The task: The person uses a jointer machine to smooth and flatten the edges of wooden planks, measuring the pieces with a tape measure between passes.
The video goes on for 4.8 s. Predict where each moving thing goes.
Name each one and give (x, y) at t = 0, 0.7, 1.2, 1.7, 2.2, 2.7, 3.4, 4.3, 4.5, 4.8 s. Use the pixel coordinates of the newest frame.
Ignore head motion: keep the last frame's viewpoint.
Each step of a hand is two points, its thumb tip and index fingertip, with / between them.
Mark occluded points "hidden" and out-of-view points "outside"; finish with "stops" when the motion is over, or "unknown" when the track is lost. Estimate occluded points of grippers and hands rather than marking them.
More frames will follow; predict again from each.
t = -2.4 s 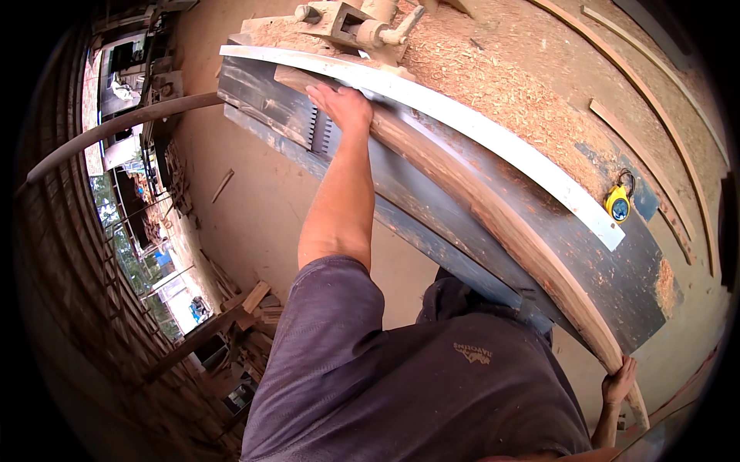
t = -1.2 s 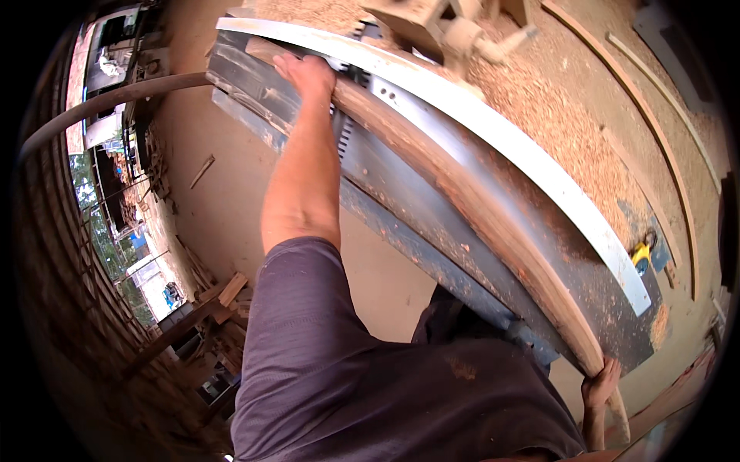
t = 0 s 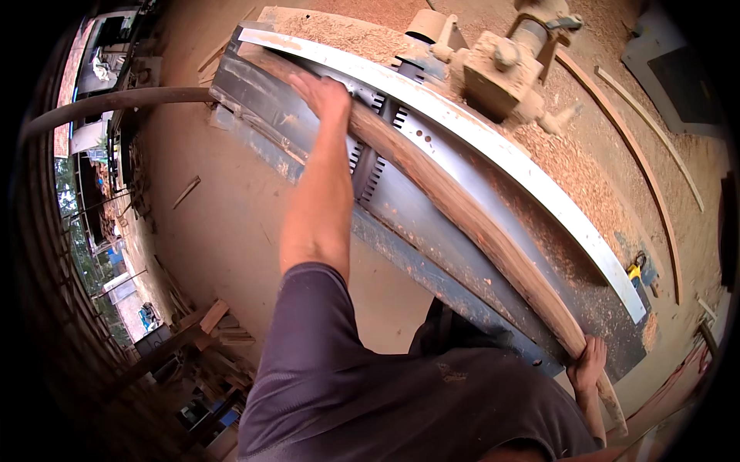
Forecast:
long wooden plank: (453, 199) (479, 230) (455, 205) (431, 182) (418, 173) (448, 202) (445, 199) (407, 169) (403, 165) (415, 176)
left hand: (322, 76)/(297, 73) (337, 92)/(309, 86) (317, 77)/(294, 72) (300, 58)/(281, 56) (284, 53)/(269, 50) (361, 112)/(328, 101) (336, 94)/(309, 83) (294, 56)/(275, 52) (288, 51)/(274, 48) (308, 76)/(287, 71)
right hand: (580, 356)/(585, 340) (573, 350)/(577, 333) (566, 338)/(569, 320) (551, 320)/(554, 299) (536, 307)/(540, 280) (543, 327)/(554, 304) (550, 334)/(559, 310) (515, 295)/(523, 266) (501, 286)/(512, 258) (518, 311)/(533, 281)

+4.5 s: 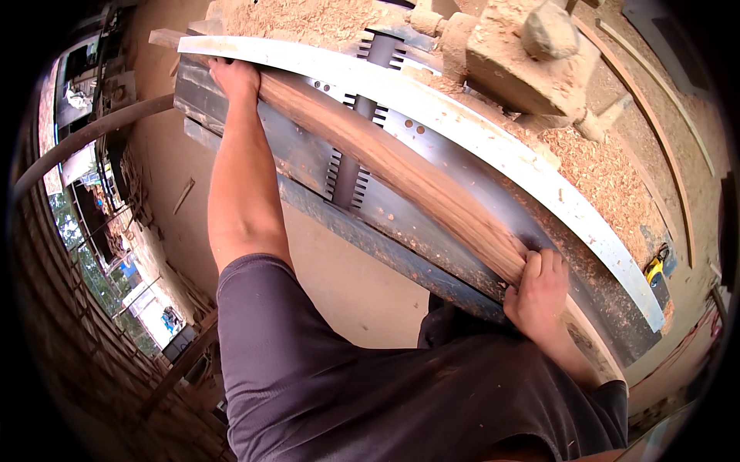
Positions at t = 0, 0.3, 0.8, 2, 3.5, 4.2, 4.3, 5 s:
long wooden plank: (393, 162) (409, 174) (450, 205) (390, 165) (440, 194) (397, 171) (386, 164) (390, 168)
left hand: (241, 45)/(226, 46) (267, 69)/(244, 68) (337, 109)/(299, 100) (248, 55)/(232, 53) (323, 102)/(284, 89) (276, 74)/(247, 67) (266, 69)/(239, 62) (313, 94)/(273, 86)
right hand: (517, 288)/(528, 258) (535, 310)/(551, 280) (579, 343)/(590, 323) (534, 301)/(544, 280) (568, 323)/(576, 305) (535, 299)/(544, 278) (530, 293)/(538, 272) (480, 252)/(490, 246)

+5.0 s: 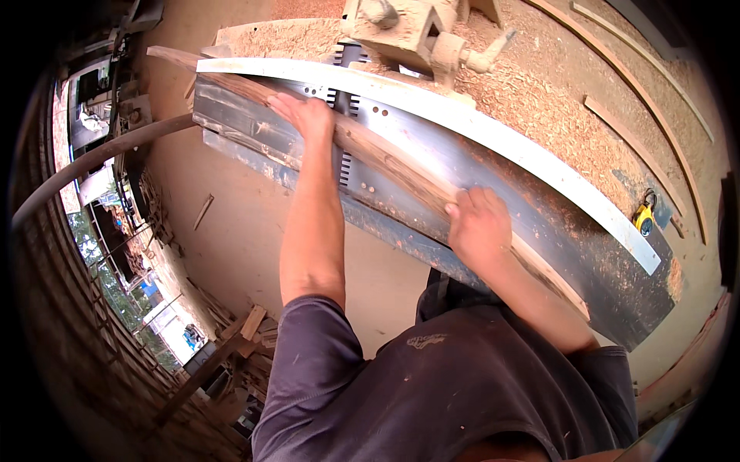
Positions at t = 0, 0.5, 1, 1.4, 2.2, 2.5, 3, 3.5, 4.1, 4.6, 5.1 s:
long wooden plank: (370, 148) (377, 151) (367, 143) (365, 138) (351, 131) (350, 131) (322, 113) (323, 113) (304, 105) (288, 99) (264, 91)
left hand: (309, 98)/(278, 95) (309, 101)/(280, 96) (296, 95)/(269, 90) (286, 87)/(268, 86) (278, 76)/(256, 77) (300, 92)/(273, 87) (368, 128)/(328, 119) unknown
right hand: (452, 210)/(461, 206) (462, 231)/(467, 202) (541, 278)/(542, 261) (547, 276)/(548, 261) (527, 254)/(526, 236) (513, 240)/(511, 223) (492, 224)/(491, 212) (470, 208)/(471, 195) (443, 190)/(444, 176) (418, 172)/(417, 160) (379, 148)/(382, 142)

